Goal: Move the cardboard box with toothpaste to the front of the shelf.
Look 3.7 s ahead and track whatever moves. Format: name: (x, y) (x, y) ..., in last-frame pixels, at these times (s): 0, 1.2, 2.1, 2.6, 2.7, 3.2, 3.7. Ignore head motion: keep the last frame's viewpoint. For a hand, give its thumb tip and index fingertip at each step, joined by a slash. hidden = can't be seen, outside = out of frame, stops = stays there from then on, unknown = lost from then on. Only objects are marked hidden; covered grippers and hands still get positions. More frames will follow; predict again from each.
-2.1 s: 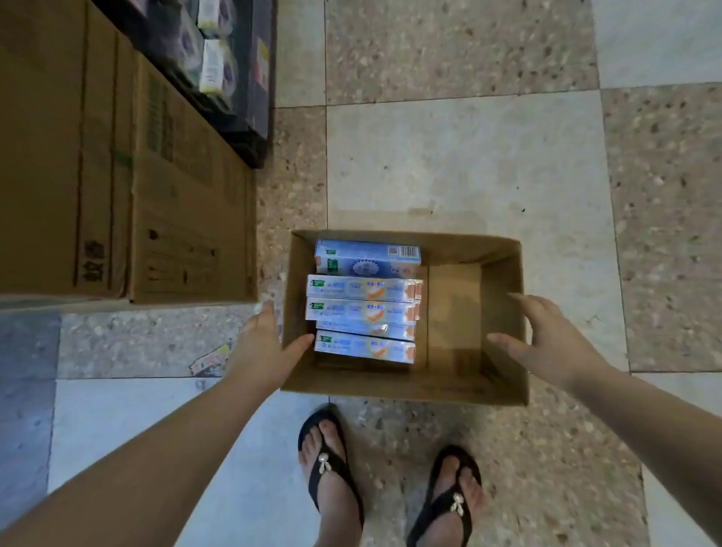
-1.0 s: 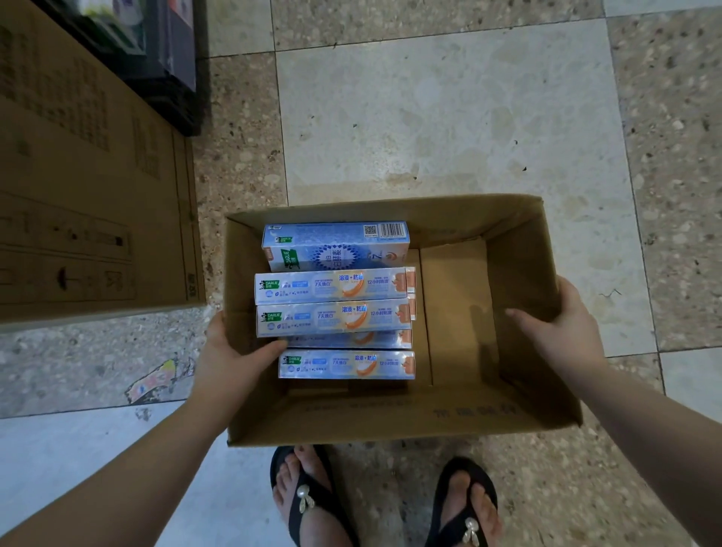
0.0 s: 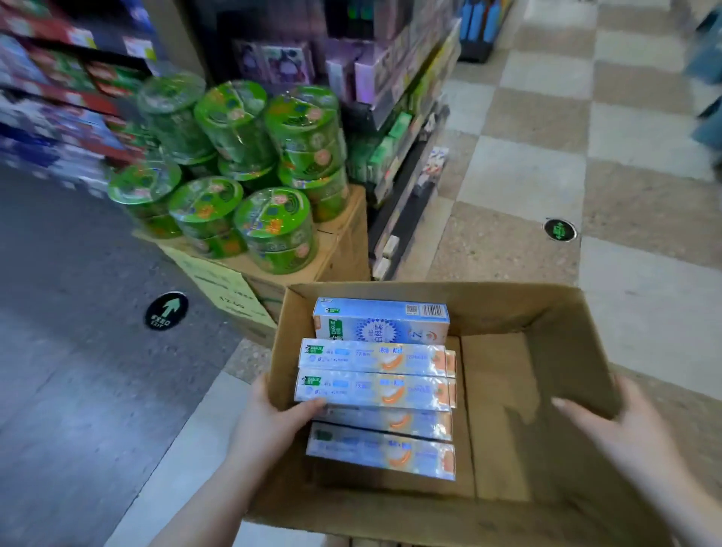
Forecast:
open cardboard box: (449, 415) outside outside outside outside outside outside
light blue Darlie toothpaste box: (372, 390) outside outside outside outside outside outside
light blue Darlie toothpaste box: (373, 358) outside outside outside outside outside outside
light blue Darlie toothpaste box with barcode: (381, 320) outside outside outside outside outside outside
left hand: (324, 399)/(291, 372) outside outside outside outside outside outside
right hand: (546, 402)/(582, 379) outside outside outside outside outside outside

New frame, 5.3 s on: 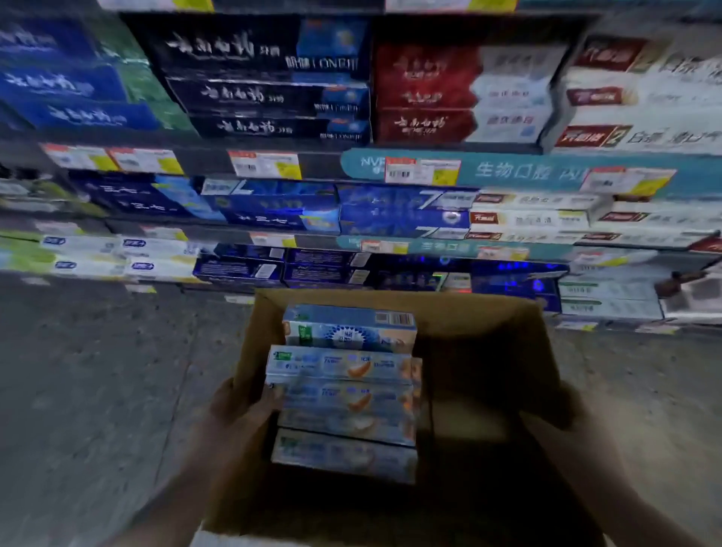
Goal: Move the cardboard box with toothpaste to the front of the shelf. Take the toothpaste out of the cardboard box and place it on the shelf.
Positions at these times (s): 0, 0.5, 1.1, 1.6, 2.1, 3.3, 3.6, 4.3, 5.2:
light blue Darlie toothpaste box: hidden (343, 385) (346, 382) (345, 383) (344, 385) (394, 387) (377, 365) outside hidden
light blue Darlie toothpaste box: hidden (344, 366) (346, 367) (345, 368) (345, 368) (341, 372) (332, 383) outside hidden
light blue Darlie toothpaste box with barcode: hidden (354, 346) (349, 353) (340, 352) (340, 352) (340, 352) (340, 352) (340, 352) hidden

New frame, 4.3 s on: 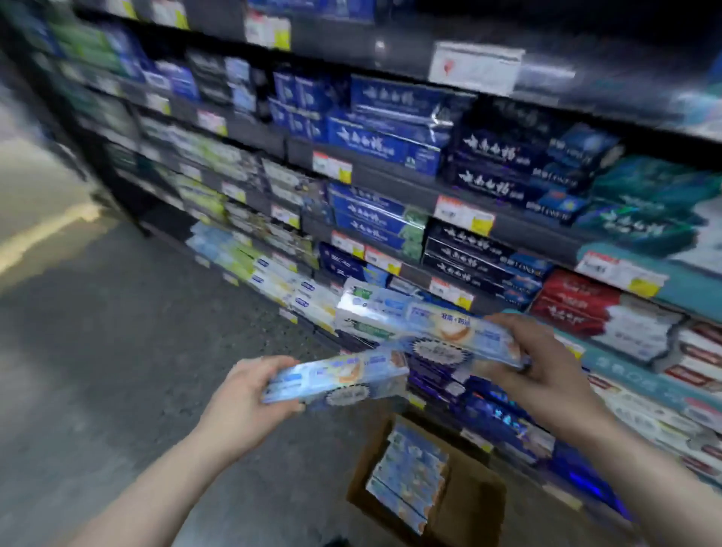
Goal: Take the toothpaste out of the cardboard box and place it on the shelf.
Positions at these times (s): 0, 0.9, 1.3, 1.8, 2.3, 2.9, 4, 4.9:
light blue Darlie toothpaste box: (430, 328) outside outside outside outside outside outside outside
light blue Darlie toothpaste box: (336, 380) outside outside outside outside outside outside outside
left hand: (302, 408)/(300, 363) outside outside outside outside outside outside outside
right hand: (472, 360)/(478, 324) outside outside outside outside outside outside outside

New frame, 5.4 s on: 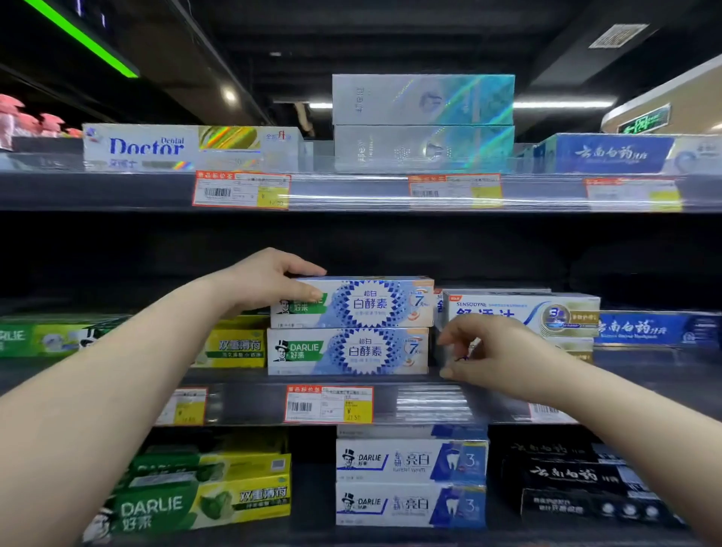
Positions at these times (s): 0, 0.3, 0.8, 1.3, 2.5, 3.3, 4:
left hand: (321, 295)/(329, 274) (320, 293)/(329, 271) (317, 305)/(306, 252) (387, 510)/(374, 470) unknown
right hand: (435, 372)/(435, 348) (427, 373)/(429, 350) (407, 368)/(410, 346) (483, 458)/(479, 421) unknown

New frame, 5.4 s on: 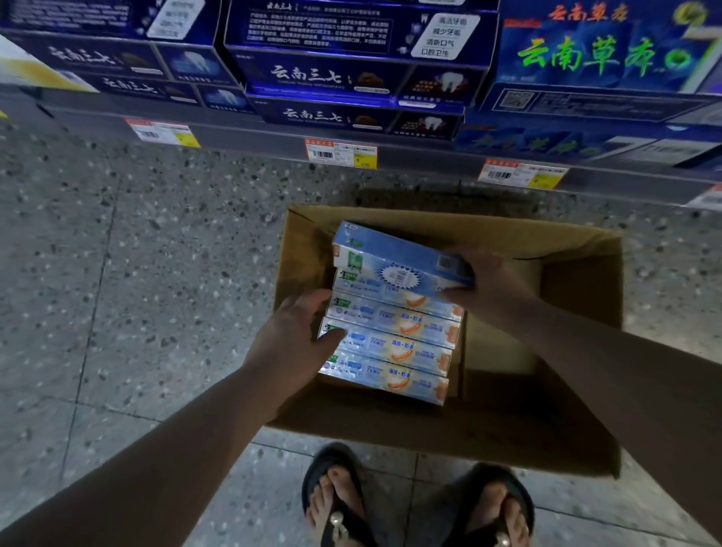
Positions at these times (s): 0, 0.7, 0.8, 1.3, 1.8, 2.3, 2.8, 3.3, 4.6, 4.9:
light blue Darlie toothpaste box with barcode: (402, 268) (499, 268) (499, 268) (505, 263) hidden hidden hidden hidden hidden hidden
light blue Darlie toothpaste box: (395, 299) (411, 291) (412, 292) (400, 289) hidden hidden hidden hidden hidden hidden
left hand: (343, 327)/(331, 283) (380, 310)/(378, 258) (376, 314)/(379, 266) (353, 305)/(354, 267) unknown
right hand: (437, 293)/(441, 252) (536, 307)/(547, 261) (537, 307)/(547, 261) (543, 304)/(556, 256) unknown

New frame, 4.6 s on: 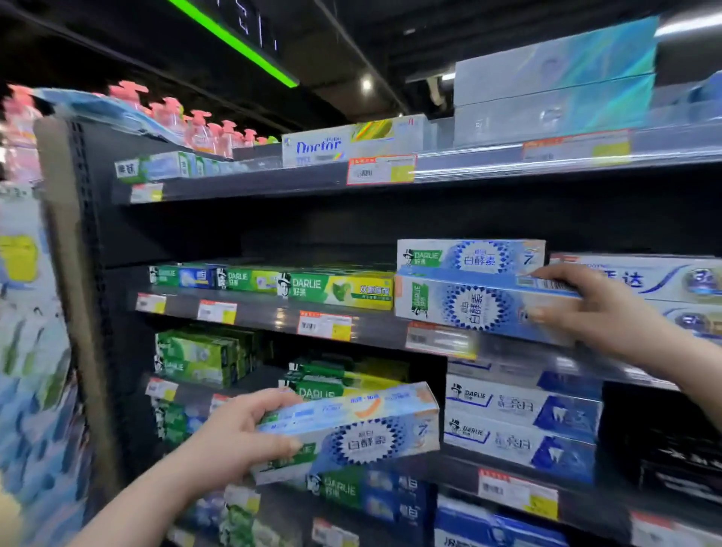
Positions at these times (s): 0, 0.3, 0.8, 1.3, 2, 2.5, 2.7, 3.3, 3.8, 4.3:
light blue Darlie toothpaste box with barcode: (485, 306) (476, 296) (463, 293) (458, 292) (464, 302) stops
light blue Darlie toothpaste box: (347, 433) (379, 403) (399, 403) (404, 398) (398, 381) (460, 246) (476, 258) (471, 264) (474, 257) (474, 257)
left hand: (304, 449)/(310, 404) (335, 411)/(345, 376) (371, 414)/(373, 374) (368, 401)/(376, 372) (358, 399)/(370, 359) (421, 245)/(428, 220) (438, 246)/(451, 230) (436, 243)/(438, 231) (455, 293)/(450, 268) outside
right hand: (526, 314)/(525, 280) (514, 301)/(521, 269) (500, 293)/(508, 261) (495, 292)/(501, 264) (515, 286)/(510, 268) (569, 290)/(568, 257) (587, 288)/(591, 251) (571, 282)/(572, 244) (590, 311)/(595, 268) outside

